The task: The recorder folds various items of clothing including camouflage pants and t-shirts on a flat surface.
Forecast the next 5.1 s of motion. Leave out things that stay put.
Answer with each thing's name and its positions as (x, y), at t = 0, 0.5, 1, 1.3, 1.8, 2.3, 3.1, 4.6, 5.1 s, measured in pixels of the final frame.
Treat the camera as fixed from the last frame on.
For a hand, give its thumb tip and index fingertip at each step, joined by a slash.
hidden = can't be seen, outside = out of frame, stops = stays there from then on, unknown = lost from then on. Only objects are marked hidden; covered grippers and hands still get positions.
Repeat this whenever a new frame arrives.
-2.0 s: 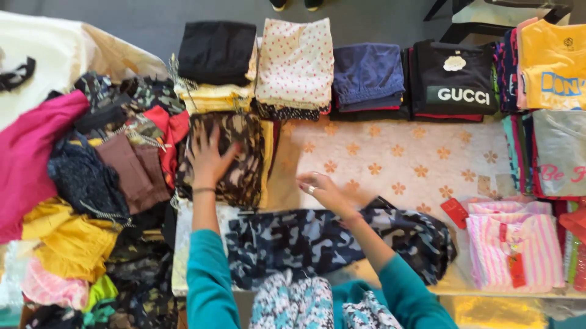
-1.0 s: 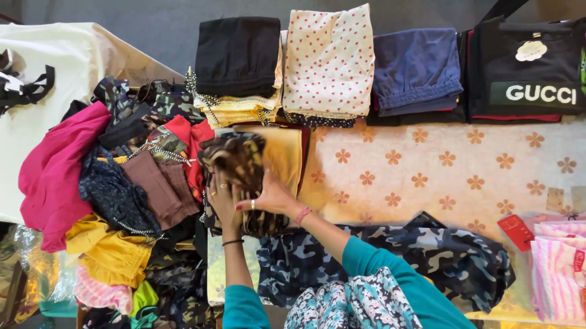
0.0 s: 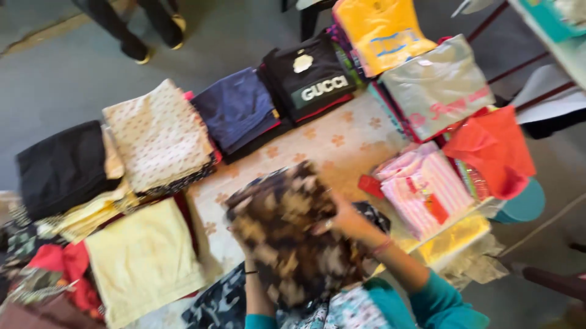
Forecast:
stack of folded brown camouflage pants: (288, 236) (360, 134) (359, 127) (359, 126) (368, 130) stops
blue camouflage pants: (229, 302) (229, 302) (229, 302) (229, 302) (229, 302) (229, 302) (229, 302) (284, 268) (285, 272)
left hand: (230, 230)/(260, 221) (336, 148)/(325, 146) (348, 153)/(335, 147) (344, 157)/(336, 157) (317, 238)/(303, 226) (177, 289)/(173, 285) (144, 276)/(144, 263) (201, 299)/(182, 303) (215, 322)/(206, 319)
right hand: (314, 231)/(312, 190) (374, 135)/(374, 129) (374, 132)/(384, 110) (371, 127)/(383, 104) (340, 137)/(351, 114) (337, 226)/(342, 205) (338, 227)/(343, 208) (339, 224)/(344, 206) (351, 218)/(350, 203)

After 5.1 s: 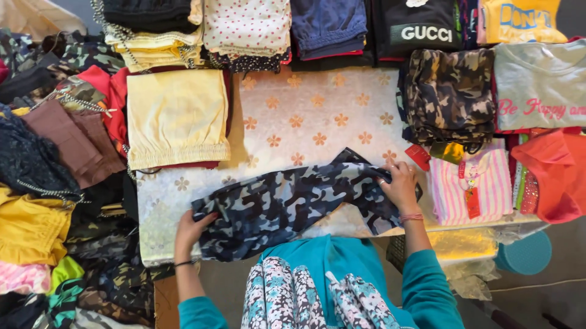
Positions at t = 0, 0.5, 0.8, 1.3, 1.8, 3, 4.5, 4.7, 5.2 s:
blue camouflage pants: (298, 199) (242, 185) (242, 185) (257, 206) (255, 192) (276, 197) (276, 201) (285, 201) (284, 202)
left hand: (214, 216)/(206, 212) (108, 212)/(88, 210) (60, 233)/(36, 235) (87, 211)/(67, 208) (180, 200)/(143, 195) (395, 211)/(397, 204) (274, 242)/(273, 233) (239, 239)/(237, 232) (235, 239)/(222, 241)
right hand: (377, 180)/(384, 166) (388, 172)/(380, 162) (439, 156)/(437, 144) (431, 160)/(426, 152) (380, 184)/(409, 170) (385, 216)/(405, 196) (428, 181)/(437, 179) (456, 176)/(462, 175) (439, 192)/(455, 189)

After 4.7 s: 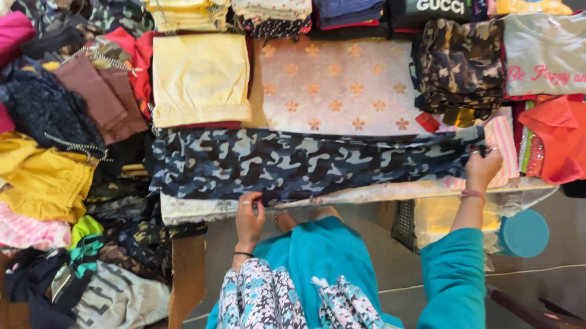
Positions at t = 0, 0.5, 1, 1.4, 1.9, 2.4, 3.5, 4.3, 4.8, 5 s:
blue camouflage pants: (307, 164) (303, 169) (302, 170) (298, 171) (311, 168) (314, 164) (284, 160) (310, 156) stops
left hand: (261, 201)/(259, 194) (254, 205)/(241, 207) (247, 213)/(245, 217) (251, 210)/(252, 211) (256, 211)/(245, 214) (256, 169)/(248, 171) (272, 174)/(263, 173) (310, 177)/(303, 173) stops
right hand: (473, 144)/(478, 143) (454, 163)/(470, 158) (445, 179)/(456, 173) (445, 179)/(441, 168) (467, 161)/(467, 143) (464, 173)/(460, 160) (381, 175)/(381, 155) (423, 140)/(441, 134) (396, 139)/(398, 135) (395, 143)/(396, 141)

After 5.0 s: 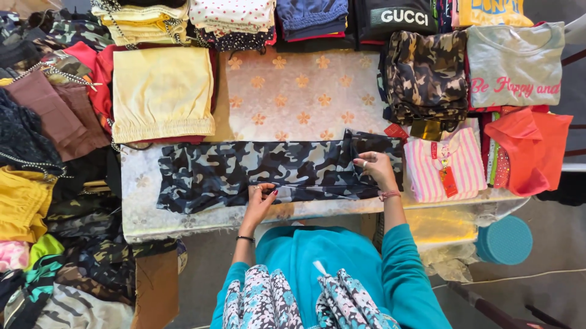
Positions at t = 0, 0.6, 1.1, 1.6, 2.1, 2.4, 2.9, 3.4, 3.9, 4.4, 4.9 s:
blue camouflage pants: (277, 169) (277, 169) (291, 170) (274, 171) (272, 171) (275, 171) (256, 171) (249, 174) (251, 175) (251, 175) (265, 173)
left hand: (275, 193)/(272, 186) (274, 193)/(272, 186) (273, 194)/(271, 187) (270, 194)/(268, 186) (272, 194)/(269, 187) (276, 193)/(272, 185) (282, 185)/(282, 181) (281, 176)/(279, 169) (269, 173)/(258, 159) (231, 192)/(222, 181) (191, 171)/(179, 170)
right hand: (357, 158)/(359, 156) (337, 150)/(355, 146) (426, 163)/(421, 149) (337, 179)/(342, 159) (373, 162)/(386, 151) (388, 168)/(394, 168) (315, 174)/(321, 161) (287, 187)/(289, 162) (278, 192)/(274, 165) (270, 185)/(267, 160) (270, 186)/(268, 159)

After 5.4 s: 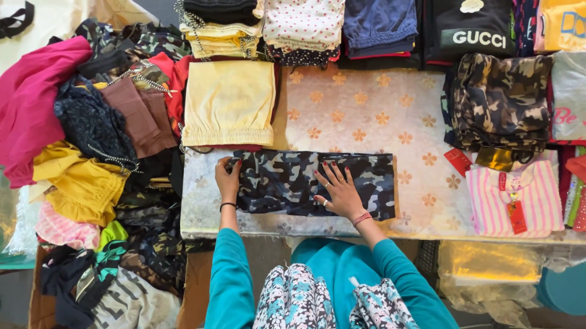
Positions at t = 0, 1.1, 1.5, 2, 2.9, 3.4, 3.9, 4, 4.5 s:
blue camouflage pants: (313, 183) (353, 184) (352, 186) (365, 187) (366, 166) (364, 163) (424, 170) (474, 134) (487, 103)
left hand: (239, 161)/(231, 158) (355, 182)/(349, 166) (363, 198)/(350, 172) (355, 189)/(343, 169) (344, 190)/(338, 186) (337, 190)/(340, 194) (401, 163)/(405, 168) (439, 139)/(442, 142) (435, 138)/(432, 134)
right hand: (315, 198)/(316, 172) (375, 178)/(374, 171) (376, 181)/(397, 170) (379, 188)/(385, 173) (364, 215)/(369, 196) (377, 204)/(370, 185) (464, 203)/(448, 169) (518, 176)/(504, 138) (505, 146)/(496, 127)

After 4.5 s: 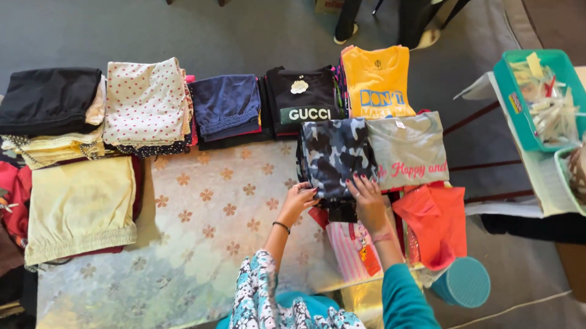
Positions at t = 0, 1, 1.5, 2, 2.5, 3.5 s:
mauve-brown folded garment: outside outside outside outside outside (189, 252)
left hand: (313, 187)/(313, 183) (291, 217)/(289, 212) (142, 286)/(144, 281) (14, 278)/outside outside (169, 266)/(159, 247)
right hand: (359, 193)/(347, 179) (323, 168)/(331, 146) (332, 203)/(346, 189) (226, 268)/(238, 250) (223, 274)/(234, 257) (264, 269)/(256, 253)

